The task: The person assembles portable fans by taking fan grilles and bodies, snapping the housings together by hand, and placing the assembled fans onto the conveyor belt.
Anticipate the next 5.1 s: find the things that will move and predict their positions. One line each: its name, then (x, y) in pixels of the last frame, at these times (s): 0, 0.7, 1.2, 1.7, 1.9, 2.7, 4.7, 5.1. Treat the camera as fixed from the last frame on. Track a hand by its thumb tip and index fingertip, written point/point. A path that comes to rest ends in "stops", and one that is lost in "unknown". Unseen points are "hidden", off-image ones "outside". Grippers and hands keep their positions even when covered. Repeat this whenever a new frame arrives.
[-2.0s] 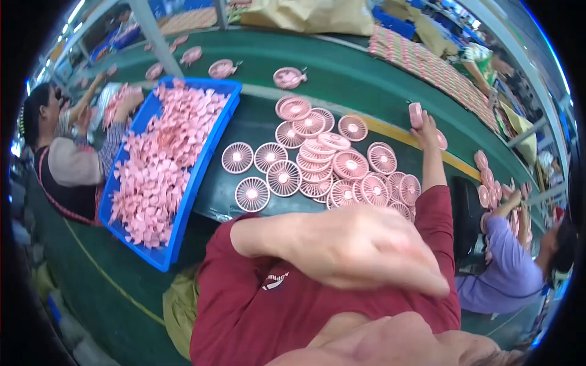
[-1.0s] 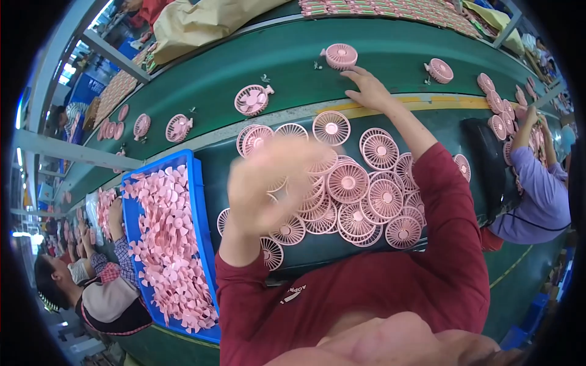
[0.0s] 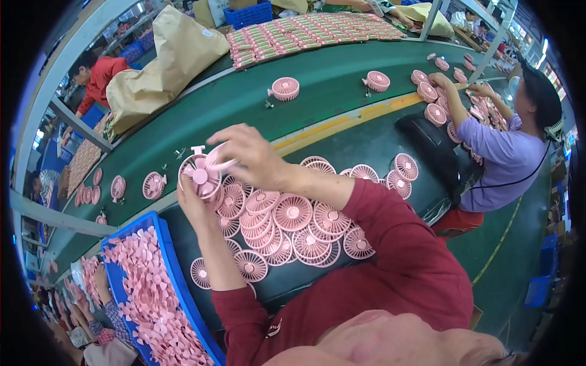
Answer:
pink fan body: (200, 176) (201, 212) (199, 226) (228, 168) (278, 123) (369, 84) stops
pink fan grille: (220, 157) (197, 221) (196, 236) (227, 168) (278, 122) (370, 82) stops
pink fan body: (154, 186) (154, 186) (154, 186) (154, 186) (154, 186) (199, 161) (204, 207) (237, 164)
pink fan grille: hidden hidden hidden hidden hidden (214, 204) (212, 204) (239, 162)
left hand: (180, 174)/(188, 164) (187, 202)/(193, 181) (179, 209)/(188, 194) (217, 183)/(209, 174) (196, 194)/(184, 185) (185, 161)/(185, 162) (177, 207)/(180, 191) (222, 180)/(216, 171)
right hand: (224, 168)/(221, 159) (209, 229)/(188, 184) (208, 231)/(190, 195) (234, 160)/(225, 145) (273, 121)/(274, 103) (221, 209)/(210, 203) (207, 224)/(187, 182) (229, 177)/(223, 149)

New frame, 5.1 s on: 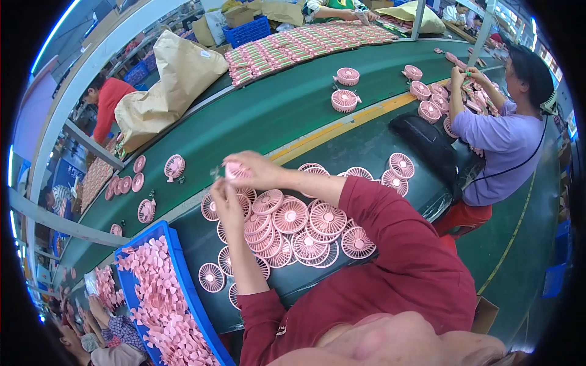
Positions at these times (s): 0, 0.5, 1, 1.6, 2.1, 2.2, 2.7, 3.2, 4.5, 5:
pink fan body: (237, 171) (306, 124) stops
pink fan grille: (239, 169) (306, 121) stops
pink fan body: (174, 167) (174, 167) (174, 167) (174, 167) (174, 167) (174, 167) (174, 167) (174, 167) (204, 143) (214, 141)
pink fan grille: hidden hidden (276, 198) (270, 157) (264, 160) (264, 160) (264, 159) (264, 160) (221, 134) (226, 135)
left hand: (226, 187)/(222, 179) (254, 194)/(248, 187) (242, 191)/(239, 184) (259, 196)/(252, 188) (262, 195)/(256, 190) (262, 196)/(256, 191) (262, 196)/(257, 192) (262, 196)/(257, 192) (261, 199)/(256, 194) (258, 193)/(250, 185)
right hand: (232, 184)/(226, 159) (267, 210)/(252, 186) (268, 221)/(254, 198) (277, 179)/(268, 157) (282, 176)/(272, 154) (282, 176)/(271, 154) (282, 175)/(271, 153) (282, 175)/(272, 153) (235, 142)/(229, 121) (233, 142)/(231, 127)

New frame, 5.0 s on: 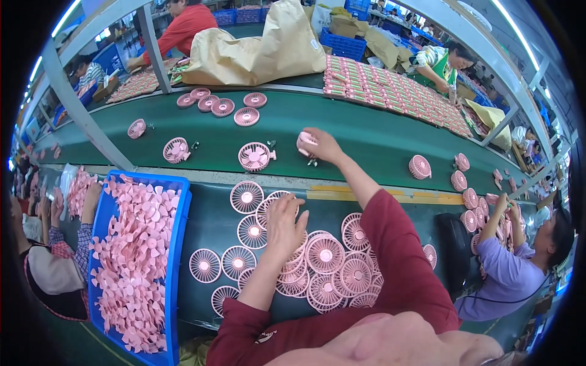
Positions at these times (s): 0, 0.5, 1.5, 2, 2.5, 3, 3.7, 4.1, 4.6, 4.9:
pink fan body: (307, 144) (270, 238) (256, 293) (273, 268) (355, 174) (441, 178) stops
pink fan grille: (309, 140) (277, 222) (273, 241) (280, 239) (355, 171) (442, 177) stops
pink fan body: (255, 156) (255, 156) (255, 156) (255, 156) (255, 156) (319, 158) (337, 195) (362, 249) (358, 263) (355, 256)
pink fan grille: hidden hidden hidden hidden (361, 234) (360, 236) (372, 216) (351, 231) (347, 246) (345, 243)
left hand: (303, 214)/(299, 202) (248, 191)/(271, 180) (286, 212)/(271, 188) (283, 208)/(277, 192) (316, 190)/(300, 165) (316, 155)/(313, 146) (305, 167)/(311, 162) (305, 199)/(324, 193) (305, 223)/(301, 204) (316, 224)/(295, 202)
right hand: (299, 146)/(303, 130) (273, 237)/(261, 195) (307, 206)/(274, 176) (296, 203)/(276, 177) (339, 172)/(344, 153) (354, 246)/(356, 216) (360, 208)/(359, 187) (335, 218)/(330, 195) (322, 236)/(311, 199) (322, 210)/(300, 193)

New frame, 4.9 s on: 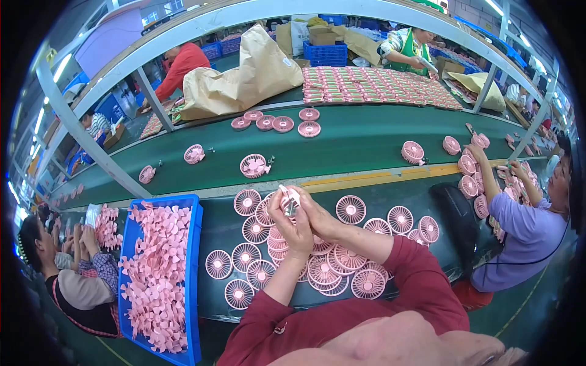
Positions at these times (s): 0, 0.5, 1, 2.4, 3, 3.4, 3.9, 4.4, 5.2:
pink fan body: (290, 203) (310, 182) (445, 149) stops
pink fan grille: (293, 201) (311, 181) (447, 147) stops
pink fan body: (254, 166) (254, 166) (272, 156) (234, 163) (228, 166) (227, 169) (252, 162) (229, 196) (229, 196)
pink fan body: (194, 154) (194, 154) (194, 154) (194, 154) (194, 154) (194, 154) (194, 154) (263, 115) (286, 161)
pink fan grille: hidden hidden hidden (305, 118) (321, 168) (324, 207) stops
pair of pink fan grilles: hidden hidden hidden (274, 113) (274, 113) (274, 113) (307, 107) (331, 169) hidden
left hand: (298, 208)/(278, 193) (301, 200)/(280, 184) (266, 167)/(255, 156) (227, 172)/(226, 171) (224, 174)/(223, 172) (226, 173)/(225, 171) (231, 175)/(233, 172) (250, 159)/(252, 156) (231, 161)/(229, 163)
right hand: (300, 195)/(284, 187) (307, 175)/(307, 164) (342, 138)/(345, 122) (304, 123)/(307, 107) (322, 180)/(312, 165) (293, 142)/(289, 131) (291, 122)/(295, 119) (342, 178)/(335, 172) (407, 187)/(405, 171)

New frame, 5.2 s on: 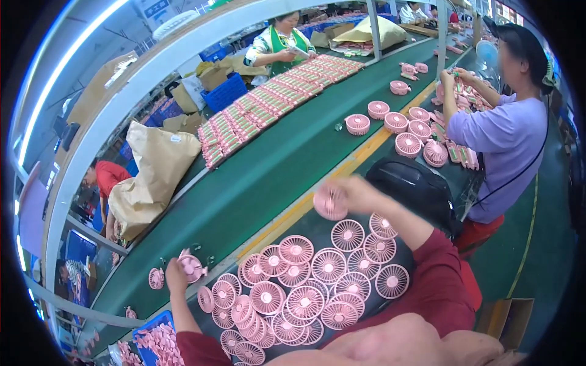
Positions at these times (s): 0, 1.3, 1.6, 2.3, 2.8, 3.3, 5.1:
pink fan body: (189, 268) (236, 266) (231, 275) (208, 310) (204, 327) (198, 327) (297, 157)
pink fan body: (157, 278) (157, 278) (157, 278) (157, 278) (157, 278) (157, 278) (194, 255)
pink fan grille: (331, 201) (238, 263) (233, 272) (209, 308) (207, 324) (200, 324) (296, 155)
left hand: (178, 262)/(178, 264) (213, 272)/(225, 255) (211, 276)/(223, 259) (202, 304)/(210, 282) (210, 316)/(201, 298) (211, 315)/(193, 300) (199, 263)/(192, 249)
right hand: (334, 199)/(323, 184) (238, 271)/(223, 256) (238, 296)/(217, 278) (244, 317)/(207, 287) (234, 321)/(206, 288) (222, 315)/(207, 283) (253, 221)/(241, 212)

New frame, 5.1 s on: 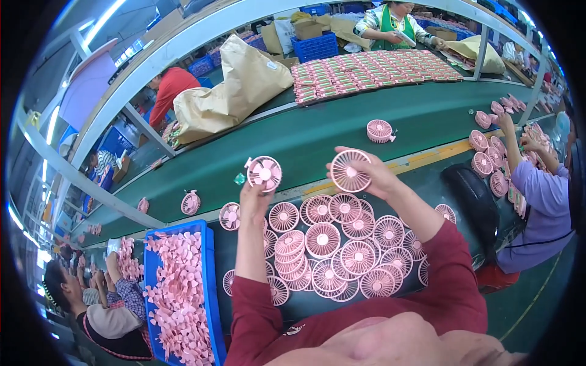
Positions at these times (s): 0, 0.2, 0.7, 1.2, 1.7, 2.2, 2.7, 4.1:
pink fan body: (231, 216) (231, 216) (231, 216) (231, 216) (230, 213) (235, 219) (242, 220) (346, 152)
pink fan body: (264, 174) (286, 196) (286, 237) (279, 248) (331, 169) (368, 150) stops
pink fan grille: (351, 170) (321, 183) (291, 224) (282, 228) (350, 156) (378, 137) stops
pink fan grille: hidden hidden hidden hidden hidden (283, 220) (261, 212) (346, 150)
pink fan body: (190, 203) (190, 203) (190, 203) (190, 203) (190, 203) (190, 203) (190, 203) (239, 186)
left hand: (264, 184)/(261, 169) (272, 191)/(278, 179) (265, 211)/(282, 197) (262, 226)/(266, 215) (246, 213)/(238, 202) (229, 206)/(230, 204) (221, 219)/(232, 206) (253, 183)/(245, 177)
right hand: (351, 162)/(337, 151) (316, 179)/(307, 163) (290, 236)/(275, 209) (278, 232)/(271, 206) (349, 154)/(350, 137) (287, 239)/(269, 216) (260, 230)/(247, 198) (337, 154)/(343, 135)

